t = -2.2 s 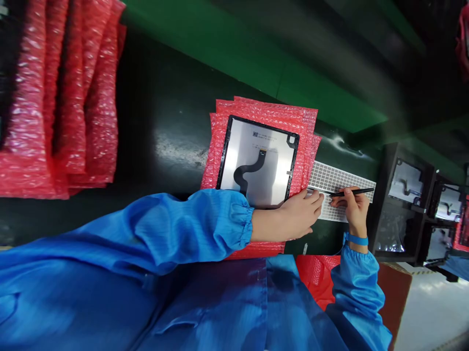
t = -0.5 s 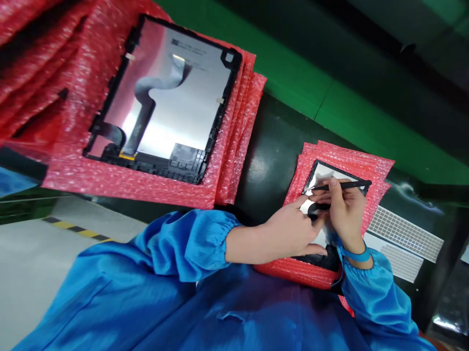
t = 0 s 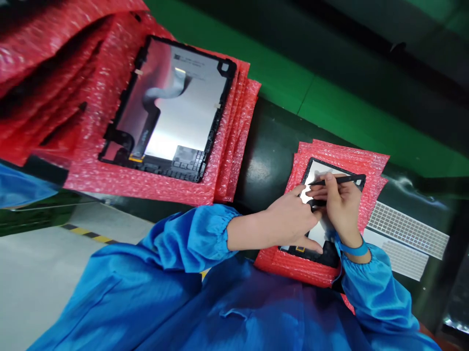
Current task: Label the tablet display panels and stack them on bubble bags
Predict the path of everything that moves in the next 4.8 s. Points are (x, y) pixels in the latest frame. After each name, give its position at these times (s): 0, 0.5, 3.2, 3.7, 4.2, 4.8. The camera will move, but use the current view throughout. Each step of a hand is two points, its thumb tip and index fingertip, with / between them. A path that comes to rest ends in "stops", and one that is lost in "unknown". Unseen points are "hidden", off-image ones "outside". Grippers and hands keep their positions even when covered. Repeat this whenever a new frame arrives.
black tweezers: (339, 180) (368, 207) hidden (456, 318) (395, 342) (424, 226)
tablet display panel: (322, 210) (323, 217) hidden (168, 111) stops
tablet display panel: hidden hidden hidden outside (339, 220) (311, 212)
red bubble bag: (322, 216) (322, 225) hidden (170, 118) stops
left hand: (322, 252)/(314, 212) (292, 198)/(290, 203) (314, 186)/(321, 157) (367, 260)/(362, 219) (368, 181)/(349, 153) (344, 180)/(334, 155)
right hand: (326, 172)/(319, 179) (361, 199)/(348, 199) unknown

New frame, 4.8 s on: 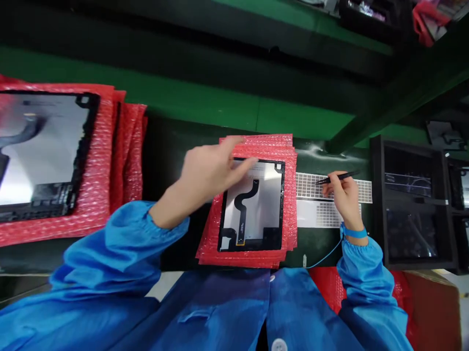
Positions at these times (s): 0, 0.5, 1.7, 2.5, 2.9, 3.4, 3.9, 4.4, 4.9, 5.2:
black tweezers: (337, 177) (326, 173) (309, 176) (310, 173) (305, 175) (291, 179) (291, 179) (312, 175) (342, 200) (340, 200)
left hand: (253, 163)/(242, 145) (294, 218)/(291, 203) (290, 218)/(289, 202) (288, 214)/(287, 202) (279, 229)/(277, 215) (270, 221)/(268, 201) (270, 222)/(268, 201) (270, 218)/(268, 195) (299, 245)/(304, 215) (297, 244)/(303, 215)
right hand: (333, 174)/(330, 178) (319, 168)/(314, 173) (298, 176)/(299, 179) (301, 168)/(301, 175) (303, 169)/(301, 176) (284, 174)/(286, 182) (283, 175)/(284, 182) (308, 169)/(304, 176) (335, 197)/(332, 200) (333, 197)/(329, 201)

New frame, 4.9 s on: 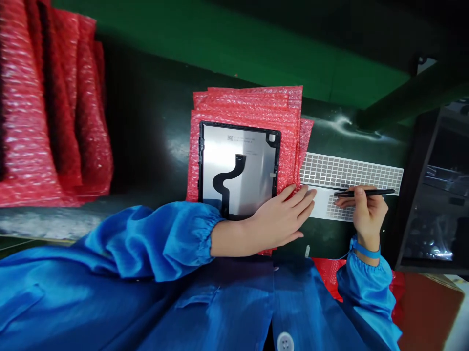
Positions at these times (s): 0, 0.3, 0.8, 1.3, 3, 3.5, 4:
black tweezers: (364, 192) (362, 192) (366, 178) (235, 136) (303, 159) (345, 157) (335, 164)
tablet display panel: (238, 175) (238, 175) (238, 175) (238, 175) (238, 192) outside outside
red bubble bag: (240, 175) (240, 175) (240, 175) (240, 175) (233, 198) outside outside
left hand: (303, 233)/(313, 202) (302, 232)/(312, 202) (306, 239)/(309, 209) (258, 216)/(254, 178) (209, 169)/(211, 165) unknown
right hand: (357, 188)/(350, 190) (353, 187)/(347, 190) (367, 170)/(355, 178) (210, 130)/(226, 144) (296, 149)/(293, 155) (354, 150)/(344, 149) (334, 155)/(322, 157)

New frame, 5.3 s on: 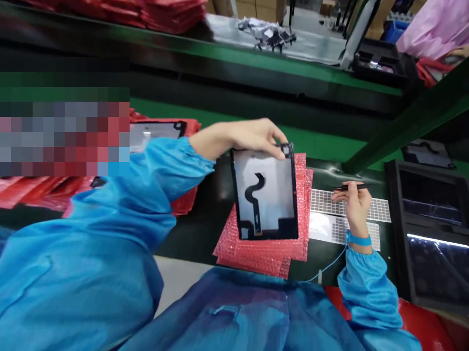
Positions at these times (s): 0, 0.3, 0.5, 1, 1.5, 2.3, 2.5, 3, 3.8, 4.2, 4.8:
black tweezers: (352, 187) (335, 188) (335, 189) (328, 192) (325, 193) (323, 190) (327, 188) (308, 185) (305, 187) (306, 185) (358, 217)
right hand: (352, 180)/(344, 183) (332, 183)/(329, 187) (333, 183)/(329, 187) (320, 188)/(320, 193) (315, 193)/(316, 196) (314, 188)/(315, 193) (323, 183)/(322, 190) (305, 180)/(305, 187) (299, 182)/(300, 190) (303, 180)/(302, 188) (349, 213)/(347, 217)

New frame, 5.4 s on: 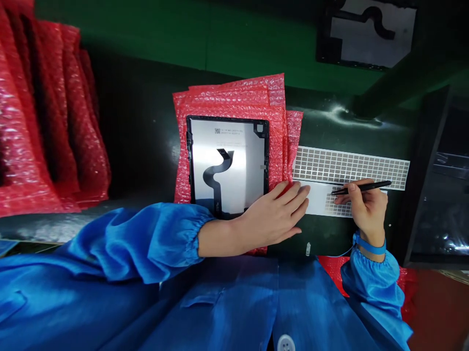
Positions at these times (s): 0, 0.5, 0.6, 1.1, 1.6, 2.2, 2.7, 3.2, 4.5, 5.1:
black tweezers: (362, 187) (369, 184) (371, 182) (229, 133) (218, 128) (218, 124) (288, 153) (317, 156) (301, 159) (304, 150)
tablet display panel: (228, 168) (228, 168) (228, 168) (228, 168) (228, 168) (228, 168) (242, 184) (222, 166) outside outside
tablet display panel: (368, 32) (368, 32) (368, 32) (368, 32) (368, 32) (368, 32) (368, 32) (368, 32) hidden (204, 91)
red bubble bag: (230, 168) (230, 168) (230, 168) (230, 168) (230, 168) (230, 168) (243, 189) (228, 175) outside outside
left hand: (299, 228)/(306, 201) (301, 230)/(309, 199) (302, 233)/(311, 201) (250, 225)/(246, 179) (239, 215)/(242, 185) (237, 222)/(239, 183) (193, 168)/(198, 176) (125, 129)/(86, 56) unknown
right hand: (348, 186)/(345, 188) (361, 178)/(355, 187) (366, 175)/(359, 185) (207, 129)/(224, 143) (195, 124)/(213, 137) (193, 116)/(215, 134) (278, 142)/(283, 153) (305, 146)/(303, 150) (289, 154)/(288, 155) (305, 144)/(299, 142)

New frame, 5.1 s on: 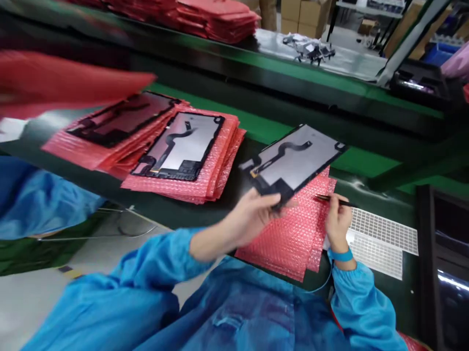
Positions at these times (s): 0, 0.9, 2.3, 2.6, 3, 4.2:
black tweezers: (334, 201) (357, 203) (356, 204) (331, 194) (330, 195) (383, 239)
tablet display panel: (293, 164) (288, 203) stops
left hand: (283, 195)/(282, 188) (327, 247)/(332, 229) (320, 246)/(322, 237) (309, 233)/(312, 216) (305, 229)/(310, 213) (312, 226)/(313, 208)
right hand: (336, 197)/(330, 196) (353, 196)/(349, 201) (352, 196)/(348, 205) (326, 188)/(324, 197) (325, 189)/(323, 198) (374, 232)/(370, 237)

